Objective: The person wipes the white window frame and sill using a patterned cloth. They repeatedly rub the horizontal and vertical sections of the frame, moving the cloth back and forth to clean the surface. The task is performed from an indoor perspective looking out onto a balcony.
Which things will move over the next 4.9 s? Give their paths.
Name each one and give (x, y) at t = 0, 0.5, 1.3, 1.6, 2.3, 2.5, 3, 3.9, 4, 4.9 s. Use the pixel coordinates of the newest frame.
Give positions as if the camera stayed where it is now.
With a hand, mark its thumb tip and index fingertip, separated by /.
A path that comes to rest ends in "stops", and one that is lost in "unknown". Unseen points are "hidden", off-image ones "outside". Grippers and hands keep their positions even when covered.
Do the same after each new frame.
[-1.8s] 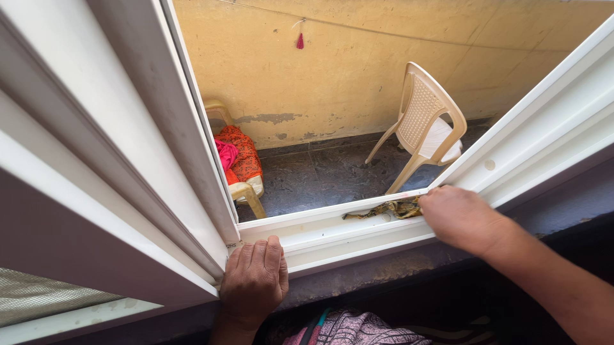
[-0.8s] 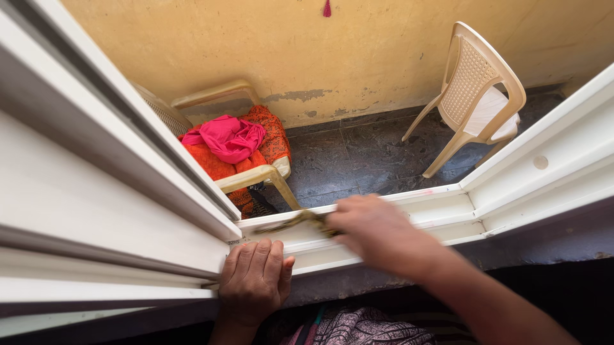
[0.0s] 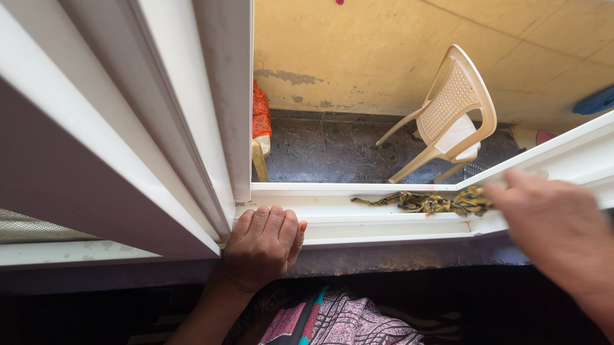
yellow and black patterned cloth: (443, 202) (443, 201) (315, 194) (293, 183) (407, 200) (382, 196) (294, 203) (240, 231) (261, 232) (305, 211)
left hand: (302, 221)/(288, 215) (303, 220)/(289, 211) (293, 277)/(292, 220) (297, 269)/(295, 215) (306, 252)/(296, 210) (306, 254)/(295, 212) (296, 275)/(289, 227) outside/(234, 299) (259, 344)/(245, 286) (341, 256)/(328, 220)
right hand: (516, 205)/(506, 201) (455, 239)/(474, 244) (296, 186)/(283, 179) (299, 220)/(284, 213) (453, 202)/(451, 205) (405, 206)/(404, 205) (340, 208)/(331, 214) (244, 275)/(240, 251) (269, 271)/(263, 247) (342, 231)/(324, 183)

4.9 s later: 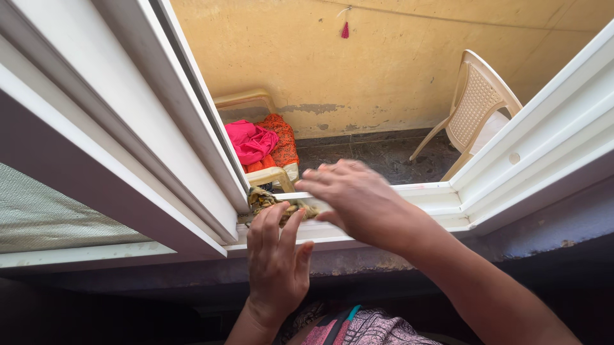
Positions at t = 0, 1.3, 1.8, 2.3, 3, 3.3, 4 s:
yellow and black patterned cloth: (276, 205) (397, 190) (409, 183) (476, 203) (281, 224) (294, 221) (394, 198)
left hand: (311, 242)/(299, 212) (385, 195)/(386, 199) (389, 194)/(391, 182) (481, 230)/(485, 209) (267, 238)/(270, 228) (287, 232)/(285, 225) (399, 206)/(411, 198)
right hand: (310, 220)/(289, 181) (476, 187)/(486, 168) (486, 207)/(495, 203) (481, 238)/(494, 233) (417, 233)/(417, 233) (389, 236)/(386, 231) (391, 215)/(393, 187)

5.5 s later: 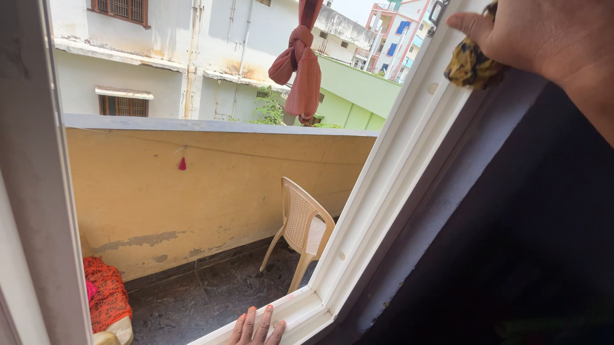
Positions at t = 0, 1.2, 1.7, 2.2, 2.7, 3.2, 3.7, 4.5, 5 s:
yellow and black patterned cloth: hidden (310, 276) (317, 275) (322, 275) (327, 274) (280, 322) (268, 320) (328, 288) hidden
left hand: (280, 336)/(283, 318) outside/(279, 337) outside/(288, 326) outside/(277, 320) outside/(273, 322) outside/(254, 297) outside/(227, 310) (312, 266)/(313, 270) unknown

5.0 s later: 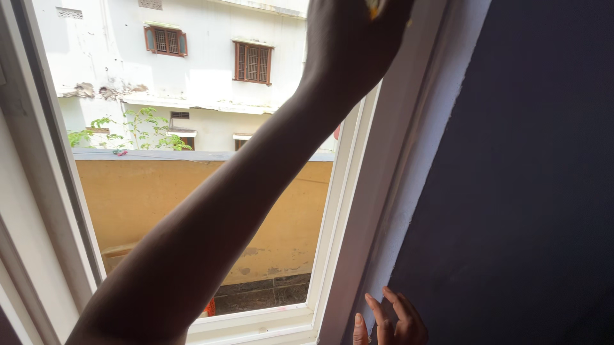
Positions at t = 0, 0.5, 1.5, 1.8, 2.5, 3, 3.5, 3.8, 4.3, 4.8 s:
yellow and black patterned cloth: hidden hidden (297, 308) (271, 330) (274, 335) (182, 314) (176, 319) (219, 294) (279, 302) (178, 316)
right hand: (360, 313)/(370, 297) (369, 319)/(379, 301) (373, 325)/(376, 308) (381, 319)/(377, 318) (375, 328)/(374, 310) (348, 338)/(354, 325) (200, 327)/(205, 314) (256, 277)/(253, 281) (288, 308)/(288, 307) (153, 338)/(158, 331)

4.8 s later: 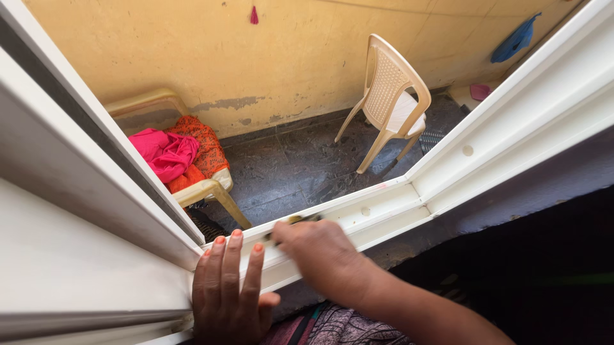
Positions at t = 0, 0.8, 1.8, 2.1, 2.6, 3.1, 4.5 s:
yellow and black patterned cloth: (299, 222) (406, 202) (375, 211) (370, 203) (220, 252) (361, 218) (269, 271)
left hand: (278, 297)/(258, 244) (278, 281)/(253, 252) (279, 285)/(254, 257) outside/(251, 300) outside/(250, 314) outside/(260, 298) outside/(246, 303)
right hand: (282, 250)/(283, 242) (436, 220)/(430, 215) (417, 194)/(408, 186) (378, 212)/(387, 202) (241, 268)/(231, 252) (388, 217)/(367, 208) (284, 270)/(269, 273)

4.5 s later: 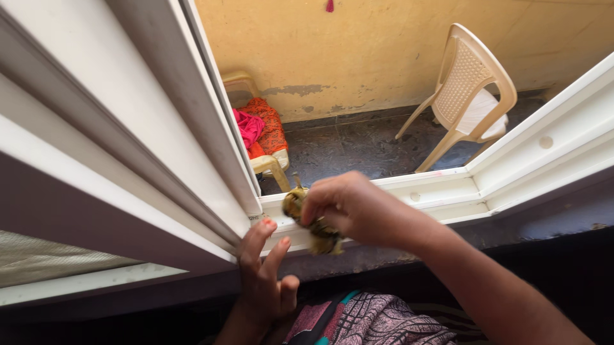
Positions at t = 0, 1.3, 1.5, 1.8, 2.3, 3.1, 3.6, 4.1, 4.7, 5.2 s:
yellow and black patterned cloth: (309, 218) (429, 201) (511, 172) (492, 193) (438, 160) (372, 175) (426, 197) (450, 189) (324, 233) (458, 193)
left hand: (295, 280)/(286, 241) (415, 199)/(421, 193) (492, 172)/(493, 160) (487, 222)/(485, 211) (433, 179)/(426, 179) (406, 194)/(393, 203) (454, 229)/(465, 215) (492, 223)/(475, 198) (393, 222)/(371, 210) (439, 194)/(436, 174)
right hand: (322, 220)/(308, 220) (587, 232)/outside (560, 210)/(598, 199) (520, 197)/(553, 187) (533, 202)/(549, 191) (539, 200)/(542, 196) (530, 209)/(531, 201) (536, 207)/(536, 199) (519, 208)/(518, 200) unknown

